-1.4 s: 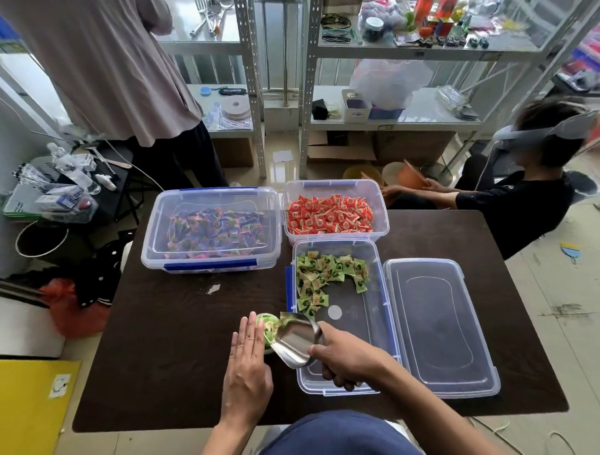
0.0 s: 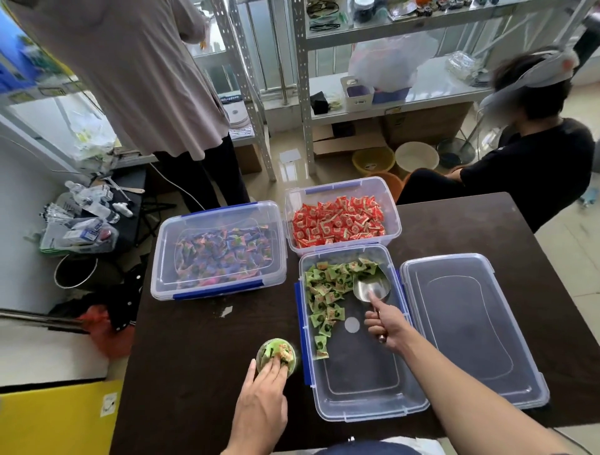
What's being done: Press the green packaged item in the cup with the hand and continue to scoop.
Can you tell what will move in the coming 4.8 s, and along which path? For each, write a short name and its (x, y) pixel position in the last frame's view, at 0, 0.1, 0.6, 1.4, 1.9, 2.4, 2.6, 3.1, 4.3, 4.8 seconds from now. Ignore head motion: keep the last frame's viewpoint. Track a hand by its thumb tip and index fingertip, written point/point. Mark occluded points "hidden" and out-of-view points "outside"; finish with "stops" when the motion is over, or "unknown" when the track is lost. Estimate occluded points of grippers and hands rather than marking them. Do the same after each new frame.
metal scoop: (372, 289) (372, 287) (368, 283) (372, 307) (304, 372) (285, 361) (284, 360) (321, 372) (336, 324) (345, 339)
left hand: (277, 415)/(282, 383) (276, 409)/(284, 380) (278, 413)/(286, 377) (276, 383)/(272, 348) (276, 389)/(263, 354) (293, 404)/(288, 365) (295, 411)/(290, 370) (288, 406)/(290, 380) (289, 369)/(267, 331) (298, 373)/(263, 337)
right hand: (363, 295)/(372, 308) (367, 293)/(369, 304) (374, 286)/(362, 293) (382, 325)/(377, 320) (321, 377)/(327, 374) (300, 371)/(300, 334) (298, 374)/(301, 337) (332, 381)/(339, 370) (350, 334)/(340, 327) (370, 345)/(352, 324)

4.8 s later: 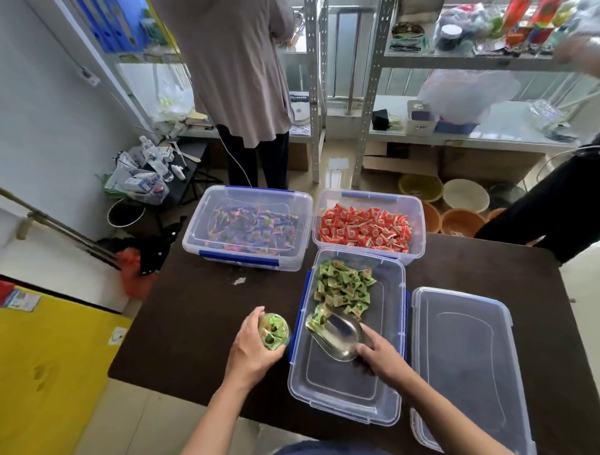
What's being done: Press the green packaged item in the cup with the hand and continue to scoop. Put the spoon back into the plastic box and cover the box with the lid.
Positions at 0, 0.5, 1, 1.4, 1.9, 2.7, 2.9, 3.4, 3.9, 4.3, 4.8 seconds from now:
metal scoop: (337, 336) (284, 336) (282, 339) (328, 325) (354, 331) (356, 336) stops
clear plastic box lid: (468, 366) (468, 366) (468, 366) (468, 366) (468, 366) (468, 366) (470, 374) (493, 383) (350, 329) (356, 339) (360, 340)
left hand: (285, 349)/(264, 309) (257, 360)/(257, 315) (262, 372)/(272, 328) (270, 376)/(275, 340) (271, 364)/(274, 332) (461, 378)/(441, 344) (452, 394)/(409, 364) (465, 405)/(435, 368) (309, 343)/(285, 321) (313, 354)/(292, 327) (315, 351)/(298, 326)
right hand: (359, 348)/(348, 324) (303, 335)/(304, 331) (289, 335)/(306, 336) (352, 330)/(357, 343) (353, 361)/(348, 355) (526, 385)/(531, 366) (520, 417)/(538, 401) (524, 410)/(516, 436) (385, 357)/(398, 351) (390, 371)/(405, 373) (399, 366)/(409, 363)

